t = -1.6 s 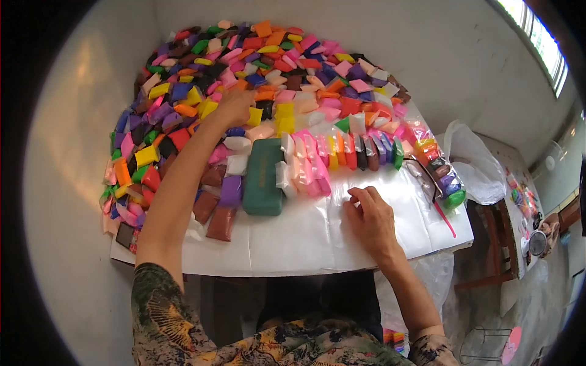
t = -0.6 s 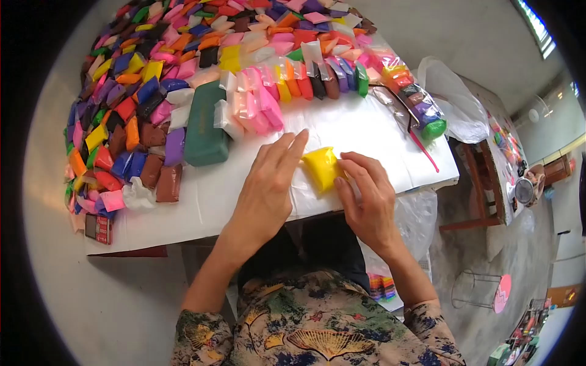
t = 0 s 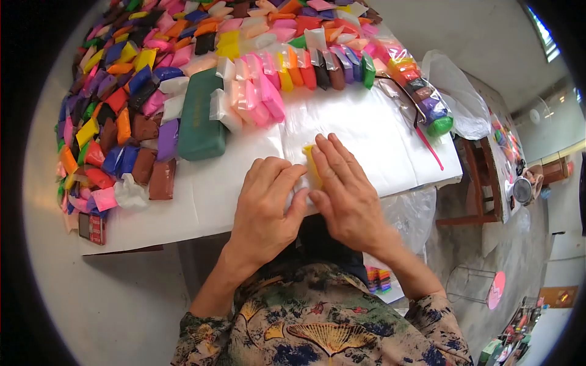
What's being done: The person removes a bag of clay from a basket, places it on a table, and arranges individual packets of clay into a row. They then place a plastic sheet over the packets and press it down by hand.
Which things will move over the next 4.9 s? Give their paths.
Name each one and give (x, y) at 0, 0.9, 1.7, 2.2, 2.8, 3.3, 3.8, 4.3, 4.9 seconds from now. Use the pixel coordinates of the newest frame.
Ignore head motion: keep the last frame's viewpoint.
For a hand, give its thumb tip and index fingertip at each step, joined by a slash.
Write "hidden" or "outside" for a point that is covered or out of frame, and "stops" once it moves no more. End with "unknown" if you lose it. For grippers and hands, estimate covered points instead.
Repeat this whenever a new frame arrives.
yellow clay packet: (313, 165) (323, 160) (287, 96) stops
orange clay packet: (207, 28) (207, 28) (207, 28) (207, 28) (207, 28) (207, 28) (203, 18) (330, 163) (303, 159)
left hand: (301, 195)/(301, 169) (313, 191)/(309, 185) (293, 177)/(292, 166) (285, 203)/(285, 191) (190, 32)/(194, 19) (193, 31)/(192, 27) (220, 19)/(204, 21) (336, 193)/(321, 142) (273, 180)/(278, 147)
right hand: (312, 196)/(317, 148) (340, 187)/(349, 177) (290, 117)/(295, 88) (292, 108)/(298, 92) (313, 142)/(318, 124) (313, 143)/(316, 128) (316, 144)/(319, 129) (384, 124)/(383, 113) (307, 203)/(311, 154)

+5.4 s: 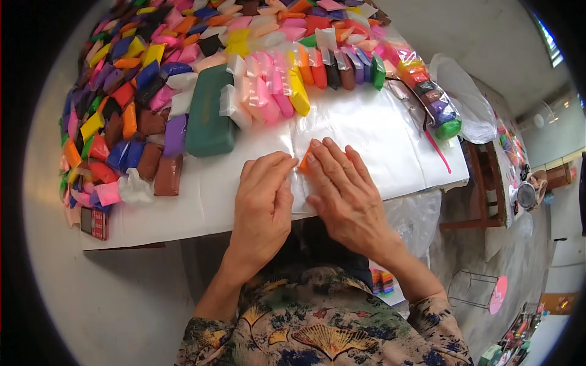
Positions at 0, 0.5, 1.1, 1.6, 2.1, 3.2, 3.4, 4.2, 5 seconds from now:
orange clay packet: (307, 163) (330, 162) (327, 162) (334, 166) (323, 156) (309, 91) stops
second orange clay packet: hidden hidden hidden hidden hidden (185, 34) (185, 34) (185, 34) (212, 23)
left hand: (284, 179)/(294, 161) (301, 167)/(306, 148) (309, 179)/(308, 173) (313, 188)/(312, 184) (312, 188)/(310, 184) (311, 188)/(310, 175) (313, 188)/(312, 176) (161, 14)/(171, 11) (224, 23)/(222, 17)
right hand: (310, 201)/(309, 158) (354, 173)/(346, 155) (330, 199)/(330, 157) (345, 193)/(358, 188) (348, 181)/(352, 176) (312, 111)/(319, 88) (318, 110)/(323, 90) (351, 156)/(357, 147) (355, 151)/(360, 143)

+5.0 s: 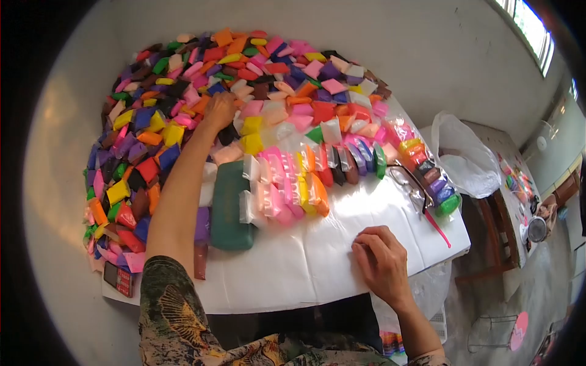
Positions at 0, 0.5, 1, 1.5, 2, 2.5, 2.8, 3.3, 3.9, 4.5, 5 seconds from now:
red clay packet: (247, 75) (247, 75) (247, 75) (247, 75) (252, 74) (345, 226) (365, 263) (347, 268) (364, 264) stops
second orange clay packet: (227, 112) (238, 105) (237, 118) stops
left hand: (238, 106)/(236, 99) (236, 101)/(239, 98) (229, 107)/(229, 116) (248, 85)/(244, 69) (251, 85)/(247, 68) (335, 226)/(331, 213) (365, 270)/(350, 266) (330, 271)/(333, 267) (345, 281)/(342, 273) (342, 281)/(341, 280) (346, 285)/(346, 283)
right hand: (357, 247)/(361, 241) (356, 248)/(361, 244) (356, 249)/(360, 243) (356, 248)/(361, 240) (358, 245)/(362, 239) (378, 239)/(376, 229) (369, 244)/(366, 227) (345, 286)/(352, 251) (366, 286)/(381, 273) (370, 279)/(374, 277) (357, 281)/(369, 254)

